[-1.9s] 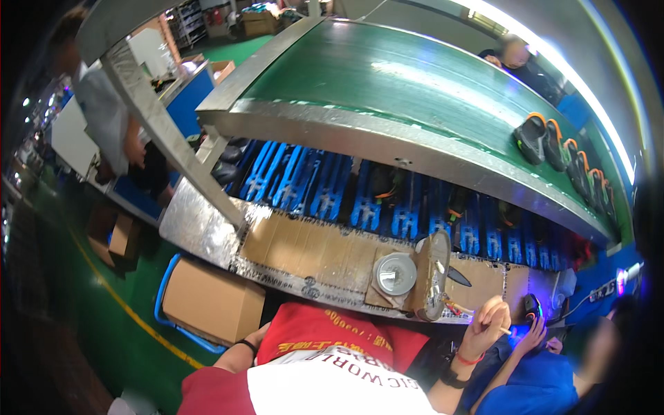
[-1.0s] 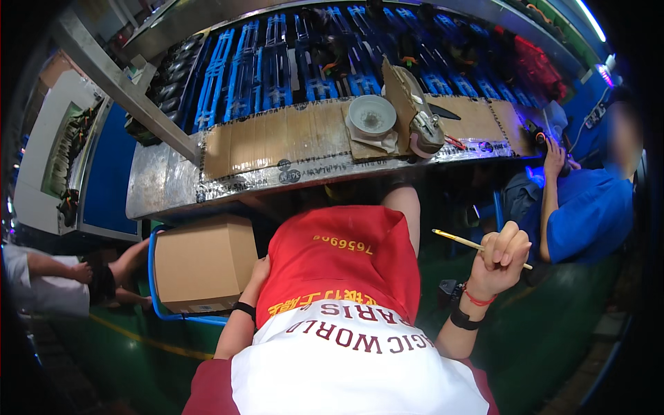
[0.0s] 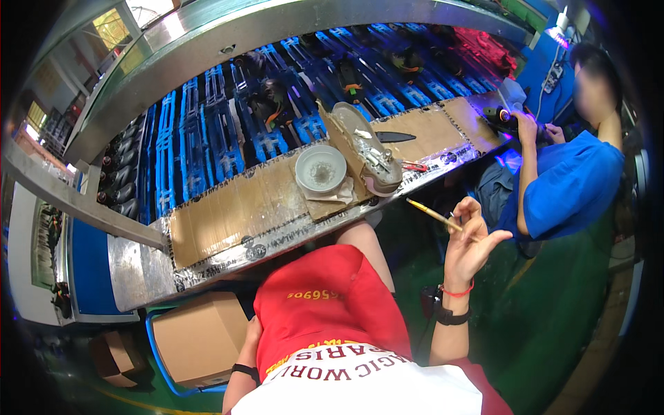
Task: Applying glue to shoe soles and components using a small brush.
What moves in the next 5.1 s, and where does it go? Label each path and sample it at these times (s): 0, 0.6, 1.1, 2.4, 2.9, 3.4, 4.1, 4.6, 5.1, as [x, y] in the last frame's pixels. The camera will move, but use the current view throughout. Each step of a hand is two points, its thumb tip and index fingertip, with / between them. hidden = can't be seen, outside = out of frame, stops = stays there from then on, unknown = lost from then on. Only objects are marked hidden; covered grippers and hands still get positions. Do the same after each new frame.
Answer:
small wooden glue brush: [441, 219] [433, 220] [415, 213] [421, 216] [386, 222] [324, 244] [329, 247] [317, 242] [295, 253]
left hand: [256, 309]/[261, 312] [330, 296]/[332, 267] [366, 281]/[361, 272] [387, 247]/[388, 255] [368, 250]/[372, 253] [315, 271]/[319, 273] [302, 272]/[306, 274] [288, 269]/[293, 268] [280, 280]/[284, 282]
right hand: [516, 236]/[466, 242] [439, 228]/[423, 226] [397, 223]/[394, 221] [399, 233]/[399, 214] [380, 263]/[381, 251] [368, 289]/[368, 288] [376, 309]/[376, 310] [371, 321]/[376, 322] [377, 308]/[383, 308]

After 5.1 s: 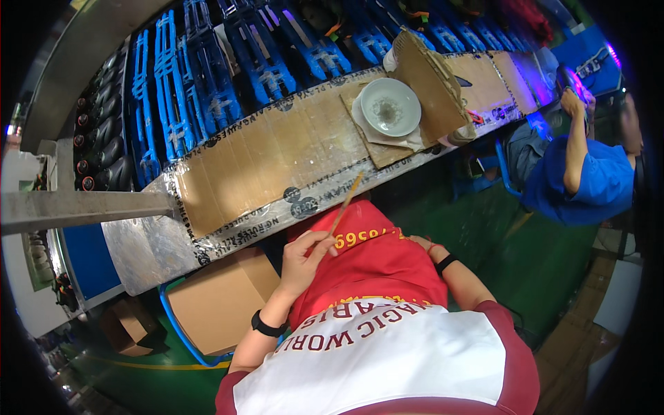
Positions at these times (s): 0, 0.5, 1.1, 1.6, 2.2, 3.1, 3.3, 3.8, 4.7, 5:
small wooden glue brush: [344, 207] [325, 217] [329, 175] [371, 189] [434, 203] [484, 96] [483, 94] [514, 71] [508, 75] [503, 80]
small metal tool with white tape scraps: [449, 107] [449, 107] [449, 107] [449, 107] [449, 107] [449, 107] [449, 107] [444, 88] [434, 52] [378, 37]
left hand: [329, 241]/[332, 241] [326, 246]/[330, 246] [322, 210]/[326, 211] [373, 236]/[377, 236] [417, 256]/[420, 258] [401, 196]/[401, 186] [431, 137]/[428, 133] [480, 84]/[482, 60] [454, 49]/[451, 34] [399, 28]/[390, 13]

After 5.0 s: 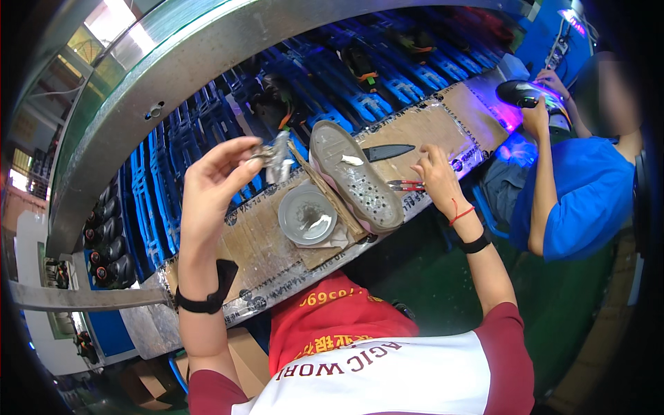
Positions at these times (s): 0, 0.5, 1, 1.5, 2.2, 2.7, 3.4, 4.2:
small wooden glue brush: [428, 145] [426, 152] [424, 159] [421, 157] [422, 159] [399, 168] [403, 163] [391, 167]
small metal tool with white tape scraps: [274, 157] [248, 213] [262, 205] [280, 181] [291, 169] [306, 145] [314, 142] [315, 145]
red-handled snips: [408, 186] [409, 174] [372, 160] [364, 162] [363, 161] [342, 166] [353, 149] [353, 147]
left hand: [261, 167]/[259, 145] [231, 221]/[229, 203] [243, 215]/[245, 200] [256, 193]/[259, 178] [268, 181]/[268, 167] [285, 156]/[285, 145] [296, 151]/[295, 142] [297, 155]/[297, 146]
right hand: [412, 169]/[419, 164] [415, 177]/[417, 174] [371, 165]/[383, 159] [365, 168]/[379, 162] [365, 166]/[377, 164] [350, 173]/[355, 162] [353, 159]/[362, 147] [351, 156]/[358, 145]

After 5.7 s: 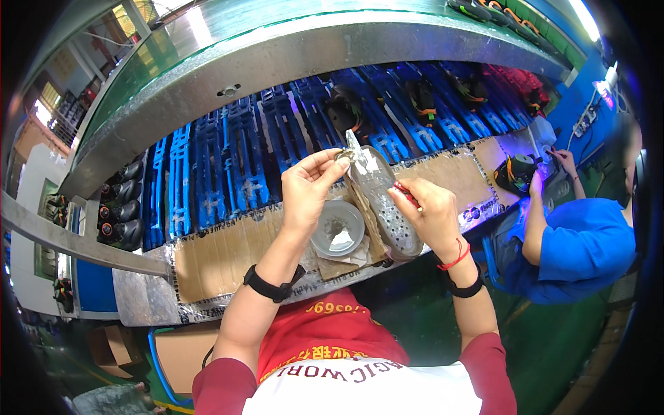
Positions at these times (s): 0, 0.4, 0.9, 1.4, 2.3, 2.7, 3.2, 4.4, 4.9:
small wooden glue brush: [422, 209] [420, 203] [415, 197] [419, 194] [411, 201] [408, 201] [412, 207] hidden hidden
small metal tool with white tape scraps: [354, 153] [354, 151] [355, 153] [356, 158] [350, 153] [351, 156] [346, 156] [347, 166] [353, 181]
red-handled snips: [399, 187] [396, 181] [392, 175] [397, 172] [389, 179] [388, 177] [388, 183] [400, 169] [387, 195]
left hand: [344, 162]/[340, 150] [345, 161]/[342, 149] [344, 161]/[341, 151] [347, 167]/[344, 157] [340, 166]/[335, 152] [342, 168]/[338, 154] [337, 168]/[331, 154] [337, 179]/[334, 160] [334, 198]/[342, 189]
right hand: [394, 194]/[402, 185] [392, 185]/[400, 179] [388, 184]/[396, 177] [390, 178]/[397, 172] [383, 186]/[391, 180] [383, 185]/[392, 179] [385, 190]/[392, 181] [395, 176]/[400, 172] [382, 201]/[387, 192]

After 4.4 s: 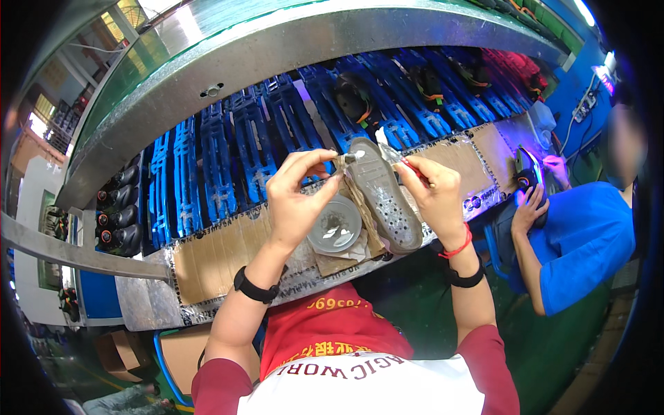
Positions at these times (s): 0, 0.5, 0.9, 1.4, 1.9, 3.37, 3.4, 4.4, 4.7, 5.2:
small wooden glue brush: hidden hidden [417, 208] [413, 207] [414, 198] [420, 203] [421, 202] hidden hidden [429, 201]
small metal tool with white tape scraps: [347, 161] [354, 177] [357, 175] [357, 174] [358, 174] [359, 175] [359, 173] [359, 171] [367, 170] [354, 181]
red-handled snips: [405, 162] [391, 191] [393, 184] [389, 186] [389, 178] [390, 186] [390, 186] [397, 184] [403, 176] [395, 180]
left hand: [337, 176]/[333, 155] [334, 195]/[342, 187] [331, 199]/[345, 182] [338, 192]/[347, 182] [338, 190]/[346, 182] [342, 190]/[350, 181] [342, 190]/[351, 180] [345, 193]/[353, 177] [352, 197]/[357, 182] [337, 205]/[343, 196]
right hand: [399, 170]/[405, 165] [386, 198]/[391, 188] [390, 192]/[397, 183] [387, 191]/[396, 184] [387, 181]/[395, 176] [390, 193]/[395, 185] [390, 193]/[396, 185] [398, 190]/[401, 185] [401, 177]/[403, 172] [392, 188]/[397, 178]

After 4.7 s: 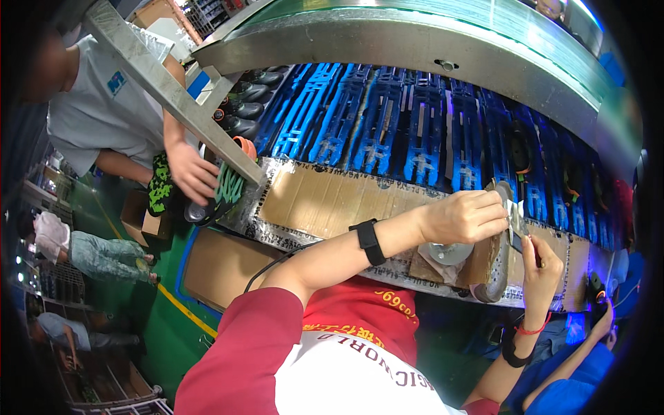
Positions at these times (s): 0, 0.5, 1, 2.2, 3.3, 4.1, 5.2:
small wooden glue brush: hidden [535, 273] [530, 274] [520, 268] [531, 254] [520, 256] [530, 246]
small metal tool with white tape scraps: [514, 217] [500, 218] [498, 216] [491, 192] [498, 195] [489, 185] [497, 194]
red-handled snips: [527, 240] [524, 239] [520, 243] [512, 237] [521, 221] [511, 228] [517, 218]
left hand: [489, 230]/[501, 221] [475, 228]/[488, 225] [473, 220]/[487, 218] [480, 199]/[478, 183] [487, 202]/[485, 186] [481, 194]/[477, 179] [486, 204]/[484, 188]
right hand: [526, 240]/[528, 237] [519, 243]/[526, 239] [514, 249]/[520, 244] [508, 242]/[515, 236] [517, 223]/[523, 221] [509, 229]/[515, 225] [514, 222]/[518, 218]

